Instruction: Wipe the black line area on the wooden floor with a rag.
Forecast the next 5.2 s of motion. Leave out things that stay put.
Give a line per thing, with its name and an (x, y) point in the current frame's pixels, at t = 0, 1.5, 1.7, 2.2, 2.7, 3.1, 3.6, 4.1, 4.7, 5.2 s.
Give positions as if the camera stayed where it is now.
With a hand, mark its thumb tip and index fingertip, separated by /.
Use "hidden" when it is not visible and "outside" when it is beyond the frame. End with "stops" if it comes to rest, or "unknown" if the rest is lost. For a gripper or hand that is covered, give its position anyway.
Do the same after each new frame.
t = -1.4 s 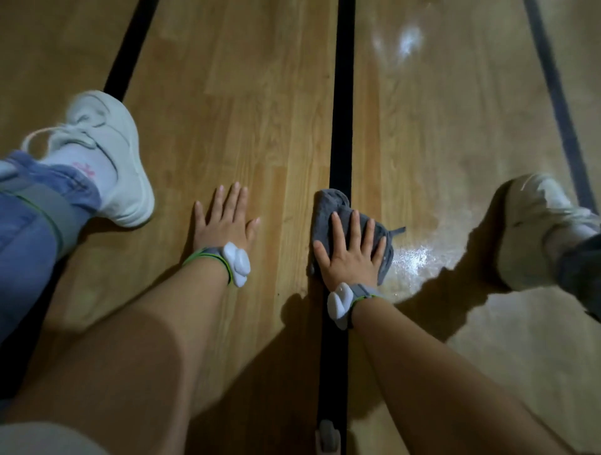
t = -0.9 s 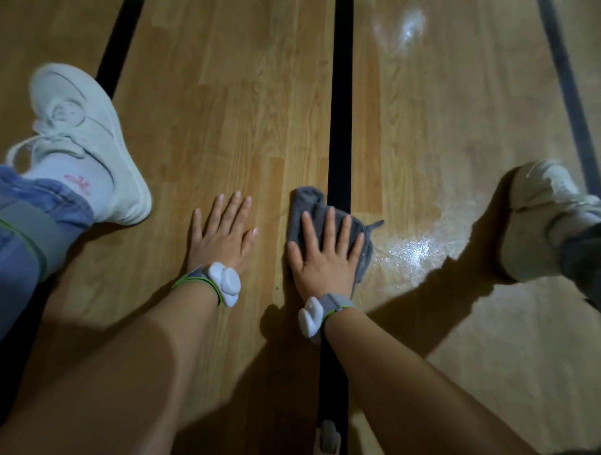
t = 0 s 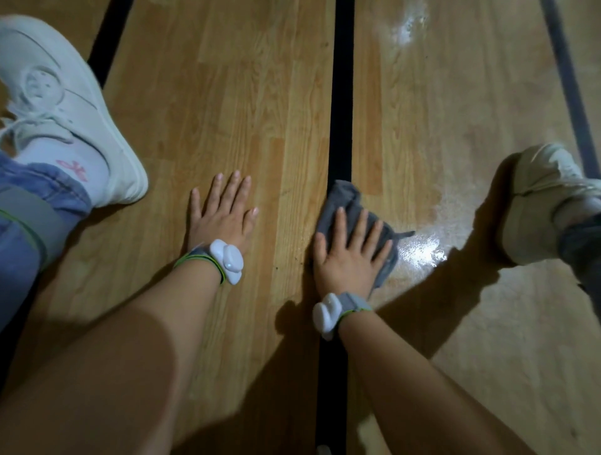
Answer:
gray rag: (355, 235) (336, 265) (400, 263) (325, 290) (325, 292) (369, 290) (347, 310) (347, 319) (326, 345) (387, 344)
left hand: (251, 207)/(242, 174) (252, 253)/(235, 216) (252, 252)/(235, 215) (253, 248)/(236, 214) (252, 261)/(238, 223) (254, 281)/(237, 241) (251, 283)/(237, 245) (243, 291)/(227, 252) (233, 324)/(216, 283) (233, 323)/(217, 283)
right hand: (322, 234)/(344, 209) (309, 276)/(320, 243) (373, 268)/(392, 240) (288, 301)/(309, 265) (286, 302)/(308, 264) (338, 296)/(352, 262) (309, 314)/(335, 281) (316, 332)/(328, 296) (287, 353)/(313, 316) (355, 350)/(373, 317)

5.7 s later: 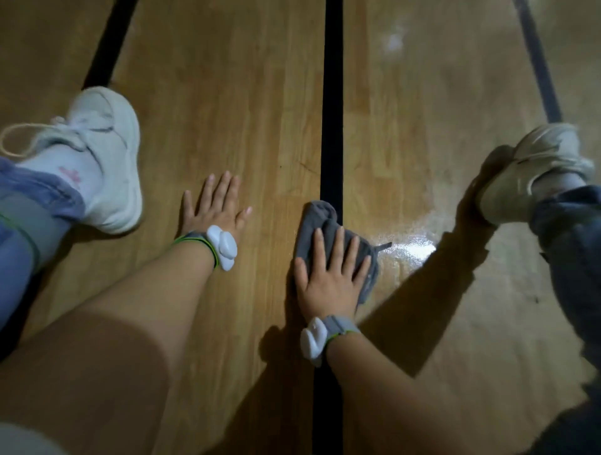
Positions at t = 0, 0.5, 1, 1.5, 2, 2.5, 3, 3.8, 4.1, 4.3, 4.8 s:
gray rag: (333, 252) (331, 255) (387, 259) (324, 283) (360, 285) (336, 304) (370, 301) (306, 338) (304, 336) (305, 344) (304, 339)
left hand: (246, 205)/(232, 175) (253, 238)/(236, 202) (254, 256)/(237, 220) (250, 253)/(238, 219) (248, 252)/(238, 219) (239, 303)/(223, 266) (237, 302)/(223, 266) (238, 298)/(223, 260) (238, 296)/(222, 257) (240, 298)/(225, 260) (207, 302)/(209, 290)
right hand: (302, 258)/(323, 229) (295, 260)/(316, 228) (360, 264)/(378, 237) (290, 290)/(313, 258) (332, 296)/(345, 265) (301, 310)/(324, 278) (340, 311)/(356, 278) (267, 353)/(288, 311) (266, 350)/(287, 308) (268, 356)/(287, 309) (331, 338)/(349, 342)

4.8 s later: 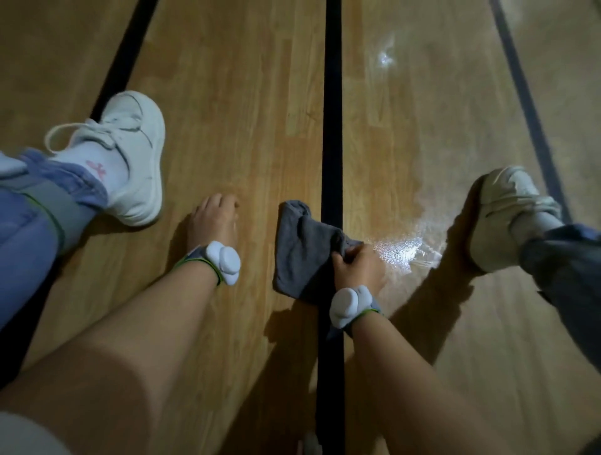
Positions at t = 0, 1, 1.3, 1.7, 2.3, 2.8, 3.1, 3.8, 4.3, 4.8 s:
gray rag: (312, 253) (312, 257) (317, 261) (374, 259) (304, 288) (393, 289) (310, 312) (381, 312) (382, 314) (310, 336)
left hand: (231, 215)/(231, 207) (233, 223)/(221, 198) (244, 230)/(229, 202) (245, 232)/(229, 204) (245, 231)/(231, 202) (248, 273)/(233, 240) (249, 277)/(236, 245) stops
right hand: (336, 250)/(351, 255) (347, 226)/(355, 202) (279, 270)/(278, 238) (350, 250)/(352, 223) (278, 291)/(280, 259) (369, 276)/(383, 251) (283, 311)/(290, 278) (355, 302)/(369, 273) (355, 303)/(369, 274) (279, 335)/(291, 300)

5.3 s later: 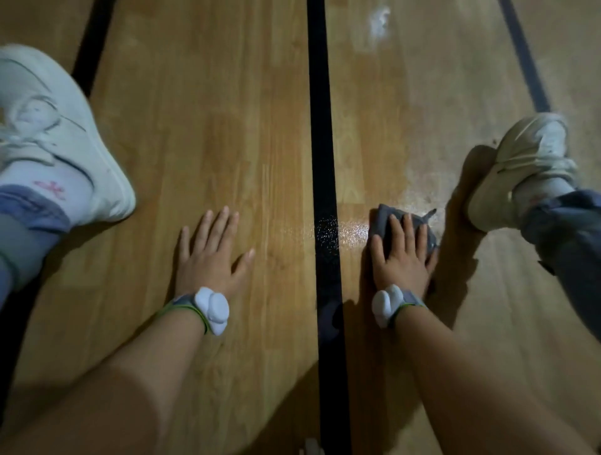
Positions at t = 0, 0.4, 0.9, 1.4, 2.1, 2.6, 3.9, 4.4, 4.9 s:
gray rag: (402, 243) (307, 269) (382, 257) (333, 286) (363, 293) (363, 292) (391, 322) (289, 359) (398, 348)
left hand: (249, 249)/(231, 212) (244, 256)/(232, 226) (245, 255)/(233, 224) (244, 253)/(232, 221) (246, 251)/(232, 217) (246, 252)/(232, 219) (227, 298)/(208, 264) (227, 296)/(208, 263) (228, 323)/(209, 286)
right hand: (379, 238)/(395, 217) (276, 269)/(288, 238) (355, 255)/(369, 228) (302, 281)/(322, 251) (334, 290)/(348, 258) (333, 288)/(347, 256) (364, 317)/(382, 287) (252, 374)/(264, 330) (368, 343)/(385, 311)

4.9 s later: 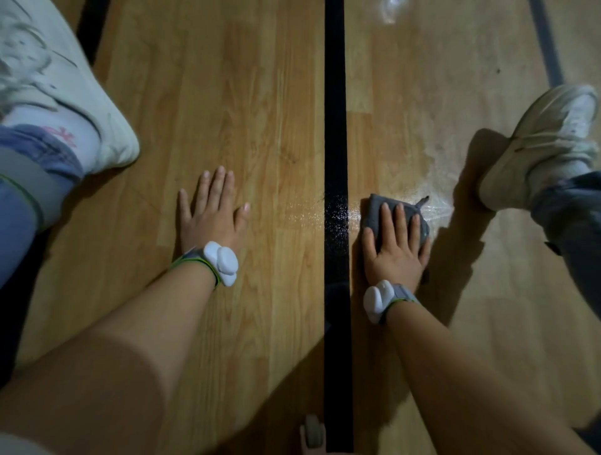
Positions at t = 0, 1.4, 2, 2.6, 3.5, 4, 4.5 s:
gray rag: (396, 235) (406, 257) (316, 294) (405, 296) (338, 319) (394, 323) (303, 355)
left hand: (243, 203)/(225, 170) (253, 226)/(238, 193) (252, 227)/(237, 193) (250, 279)/(236, 239) (245, 280)/(234, 243) (246, 280)/(234, 243) (243, 297)/(231, 258)
right hand: (370, 230)/(387, 205) (379, 249)/(401, 223) (284, 290)/(309, 258) (375, 292)/(395, 262) (307, 326)/(318, 288) (365, 316)/(392, 291) (267, 365)/(283, 322)

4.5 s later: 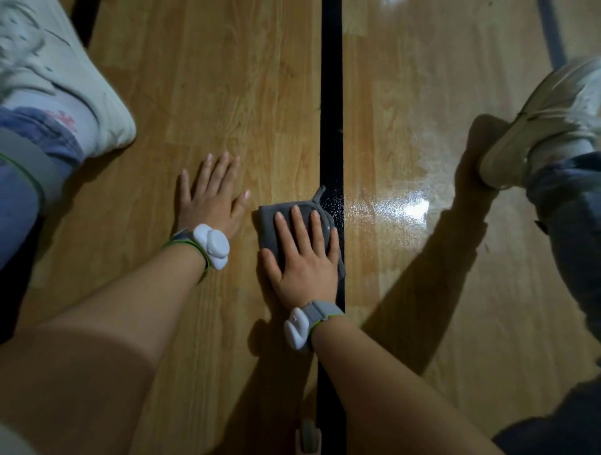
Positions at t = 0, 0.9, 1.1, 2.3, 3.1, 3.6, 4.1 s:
gray rag: (300, 244) (394, 244) (396, 245) (409, 276) (305, 310) (389, 307) (294, 346)
left hand: (244, 190)/(234, 155) (251, 224)/(237, 187) (252, 223)/(237, 186) (248, 262)/(225, 221) (240, 262)/(219, 224) (233, 289)/(210, 249) (232, 320)/(213, 279)
right hand: (267, 250)/(282, 216) (363, 237)/(388, 211) (364, 236)/(388, 210) (383, 273)/(410, 247) (270, 321)/(287, 280) (360, 303)/(386, 275) (257, 356)/(279, 314)

